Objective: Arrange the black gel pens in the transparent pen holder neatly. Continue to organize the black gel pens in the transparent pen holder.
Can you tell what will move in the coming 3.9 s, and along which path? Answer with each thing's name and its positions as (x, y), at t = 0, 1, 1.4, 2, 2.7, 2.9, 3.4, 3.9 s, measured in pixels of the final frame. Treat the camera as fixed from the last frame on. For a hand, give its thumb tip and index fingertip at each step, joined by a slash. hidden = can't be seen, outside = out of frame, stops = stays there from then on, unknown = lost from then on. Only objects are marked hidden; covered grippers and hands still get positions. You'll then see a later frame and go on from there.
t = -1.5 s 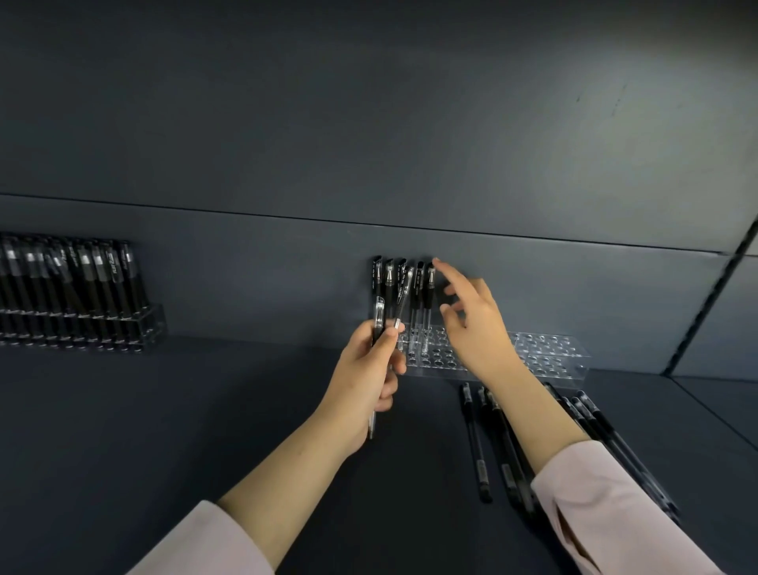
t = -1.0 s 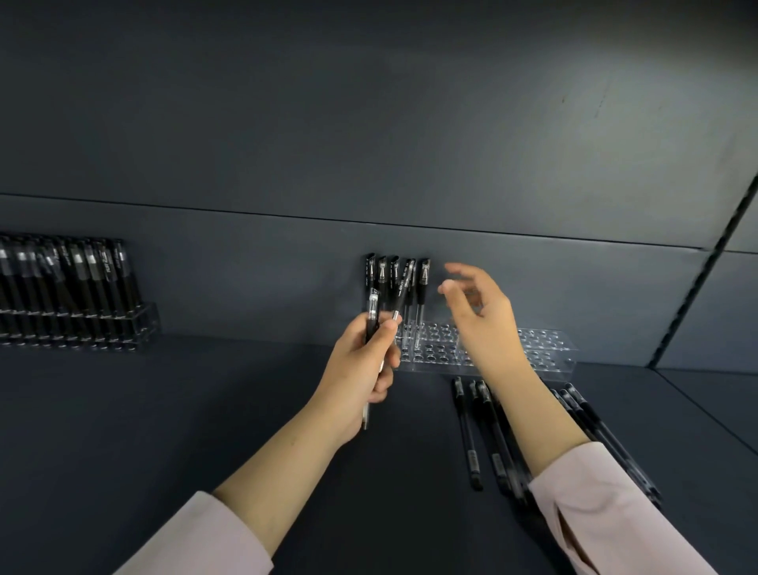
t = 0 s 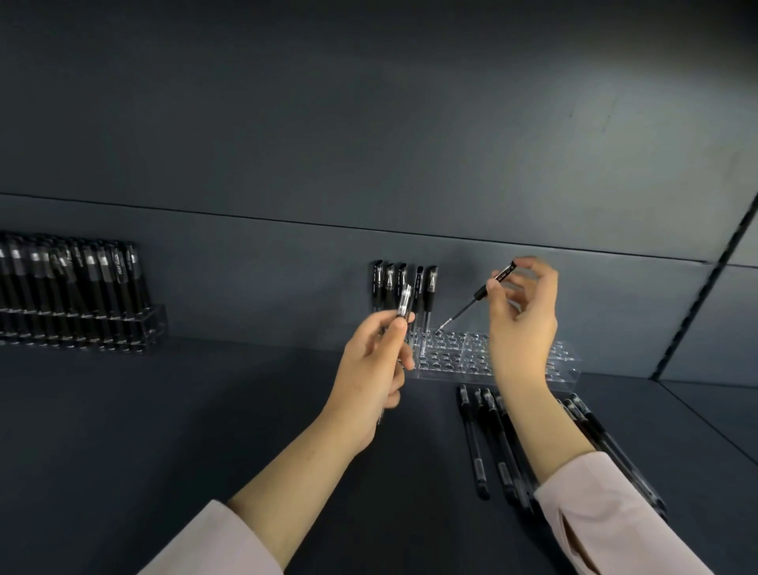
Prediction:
black gel pen: (476, 298) (439, 309) stops
black gel pen: (393, 346) (393, 335) (417, 343) (491, 298) (453, 312) stops
bunch of black gel pens: hidden hidden hidden hidden hidden hidden (494, 446) (527, 450)
left hand: (402, 320)/(415, 318) (395, 332)/(399, 321) (415, 336)/(424, 328) (426, 383)/(426, 333) (429, 379)/(424, 329) (429, 378)/(424, 330) (509, 424)/(455, 384) (574, 441)/(479, 388)
right hand: (495, 282)/(515, 261) (457, 296)/(454, 280) (434, 303)/(433, 289) (518, 284)/(526, 260) (464, 299)/(462, 266) (464, 308)/(465, 266) (517, 347)/(507, 329) (579, 375)/(564, 373)

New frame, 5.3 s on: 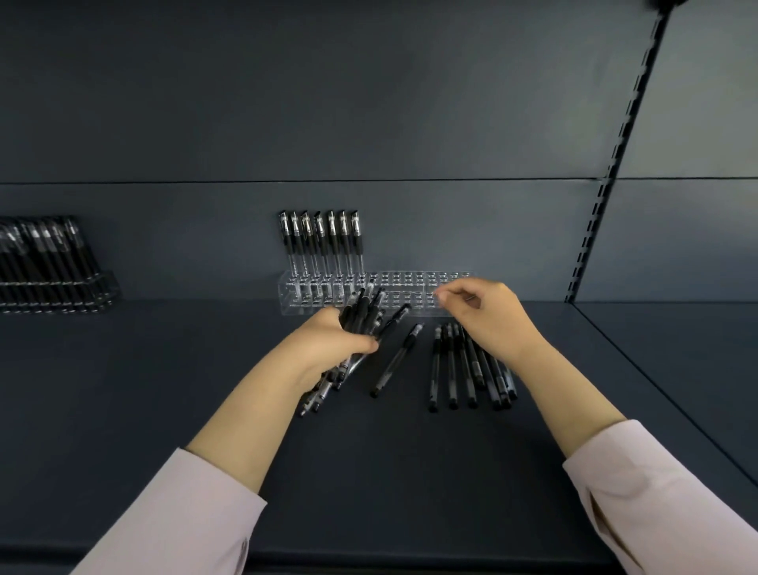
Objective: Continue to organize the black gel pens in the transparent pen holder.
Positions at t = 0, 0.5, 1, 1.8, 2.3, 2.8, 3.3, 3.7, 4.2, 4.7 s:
bunch of black gel pens: (345, 350) (331, 299) (305, 291) (317, 285) (318, 287) (314, 288) (317, 287) stops
black gel pen: hidden (409, 247) (381, 226) (357, 246) (344, 237) stops
black gel pen: hidden hidden hidden hidden (339, 293) (397, 227) (385, 236) (378, 241) stops
left hand: (389, 343)/(354, 319) (369, 269)/(370, 280) (323, 270)/(329, 269) (338, 270)/(347, 268) (345, 278)/(350, 265) (334, 277)/(340, 272) (342, 283)/(342, 278) (344, 281)/(346, 274) (342, 277)/(350, 273) (345, 278)/(352, 273)
right hand: (442, 292)/(432, 293) (441, 210)/(465, 207) (402, 208)/(413, 187) (375, 238)/(375, 206) (343, 245)/(344, 237) (427, 205)/(433, 199) (400, 215)/(401, 211) (395, 227)/(390, 197) (382, 253)/(384, 205) (343, 236)/(341, 240)

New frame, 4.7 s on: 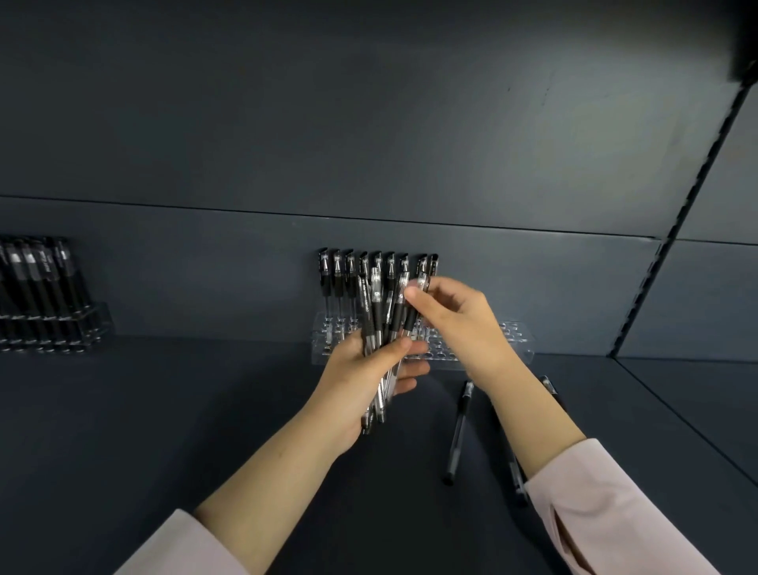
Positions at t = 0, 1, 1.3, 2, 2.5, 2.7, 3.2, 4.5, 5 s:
black gel pen: (403, 332) (477, 290) (473, 292) (446, 288) (447, 289) (446, 288) (442, 299) stops
left hand: (406, 336)/(410, 328) (400, 337)/(400, 323) (392, 334)/(393, 330) (385, 332)/(388, 326) (392, 334)/(399, 327) (397, 335)/(402, 329) (397, 327)/(397, 325) (395, 336)/(401, 338) (392, 336)/(399, 336)
right hand: (407, 288)/(401, 291) (495, 261)/(507, 260) (484, 269)/(486, 263) (459, 284)/(457, 242) (449, 297)/(463, 244) (450, 294)/(460, 242) (455, 287)/(462, 260) (494, 269)/(502, 248) (485, 273)/(487, 241)

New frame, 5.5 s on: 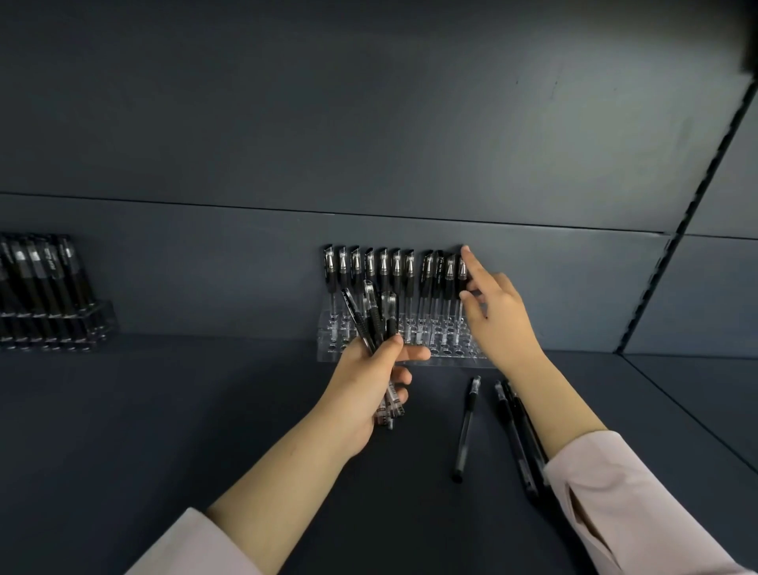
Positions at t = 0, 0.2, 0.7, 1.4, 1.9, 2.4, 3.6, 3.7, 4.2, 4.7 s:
bunch of black gel pens: (380, 351) (381, 351) (382, 353) (384, 348) (386, 349) (378, 348) (383, 351) (381, 351) (385, 348) (396, 349)
black gel pen: hidden hidden hidden hidden (417, 337) (508, 279) (472, 289) (474, 289) (474, 297) (474, 297)
left hand: (400, 335)/(405, 336) (402, 336)/(406, 336) (405, 335)/(407, 334) (413, 335)/(417, 334) (414, 328)/(416, 324) (400, 324)/(402, 330) (402, 329)/(404, 342) (401, 329)/(404, 344) (407, 329)/(409, 339) (422, 334)/(425, 338)
right hand: (466, 293)/(465, 248) (458, 289)/(459, 245) (464, 261)/(460, 245) (458, 271)/(454, 257) (439, 290)/(432, 284) (544, 251)/(542, 238) (476, 277)/(475, 235) (477, 274)/(474, 243) (479, 279)/(487, 250) (429, 306)/(430, 297)

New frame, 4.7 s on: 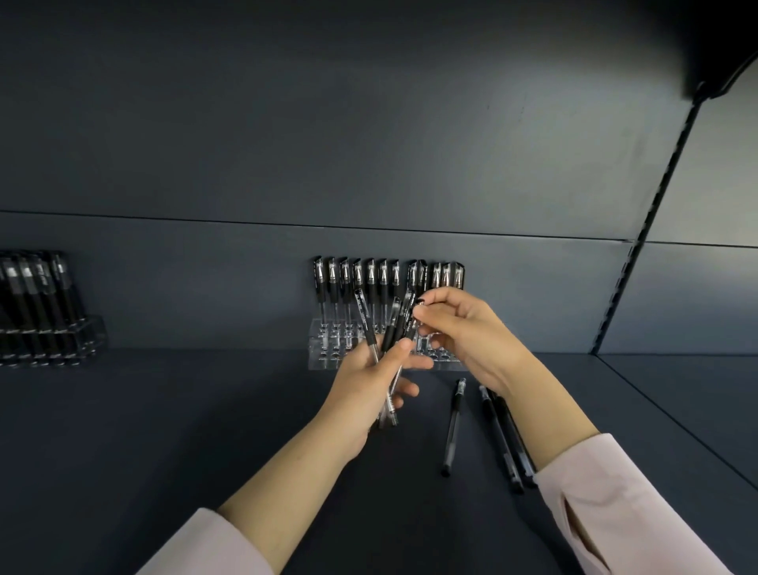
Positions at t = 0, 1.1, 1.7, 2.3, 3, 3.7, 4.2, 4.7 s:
bunch of black gel pens: (385, 353) (411, 340) (414, 335) (418, 337) (418, 341) (421, 345) (429, 337) hidden
black gel pen: (402, 353) (502, 290) (471, 305) stops
black gel pen: hidden hidden hidden (438, 326) (534, 284) (486, 302) stops
black gel pen: hidden hidden hidden hidden hidden hidden (436, 333) (494, 301)
left hand: (409, 338)/(412, 342) (417, 337)/(428, 334) (428, 330)/(426, 329) (436, 334)/(430, 338) (434, 336)/(439, 343) (425, 339)/(440, 349) (433, 331)/(445, 336) (436, 333)/(451, 335)
right hand: (415, 312)/(416, 303) (520, 270)/(524, 256) (474, 295)/(471, 265) (453, 299)/(447, 297) (553, 271)/(575, 245) (487, 286)/(488, 259) (468, 286)/(461, 288) (526, 273)/(537, 264)

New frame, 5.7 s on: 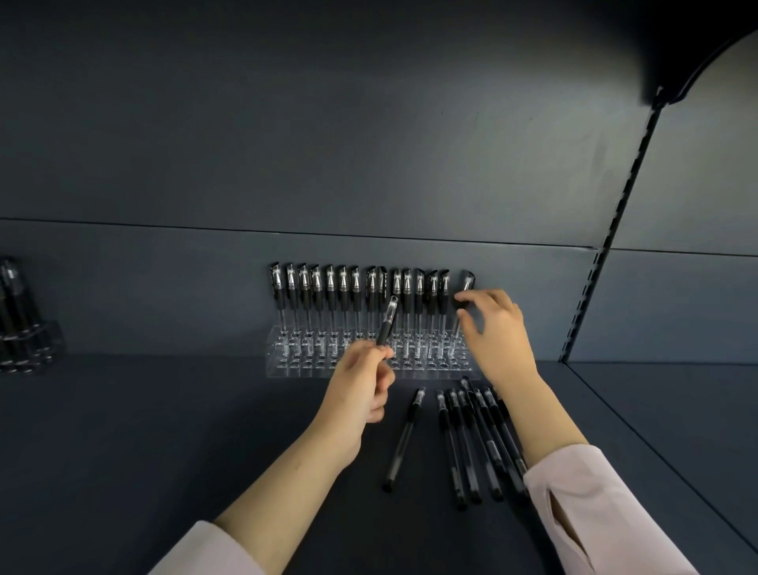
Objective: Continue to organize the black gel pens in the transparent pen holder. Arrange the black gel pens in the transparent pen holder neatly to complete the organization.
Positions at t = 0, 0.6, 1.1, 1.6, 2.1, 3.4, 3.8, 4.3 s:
black gel pen: (380, 346) (405, 340) (509, 298) (471, 305) (471, 312) stops
bunch of black gel pens: (480, 443) (480, 443) (480, 443) (480, 443) (495, 443) (459, 405) (327, 365) (167, 360)
black gel pen: hidden hidden hidden hidden hidden (475, 379) (416, 322) (286, 281)
left hand: (382, 354)/(392, 355) (407, 342)/(425, 348) (413, 380)/(411, 372) (421, 388)/(422, 382) (503, 415)/(437, 378) (481, 386)/(459, 391) (354, 345)/(357, 356) (218, 333)/(224, 333)
right hand: (463, 309)/(457, 296) (422, 305)/(422, 301) (540, 277)/(547, 265) (482, 294)/(483, 260) (501, 310)/(504, 273) (507, 326)/(498, 357) (432, 297)/(432, 299) (296, 265)/(308, 224)

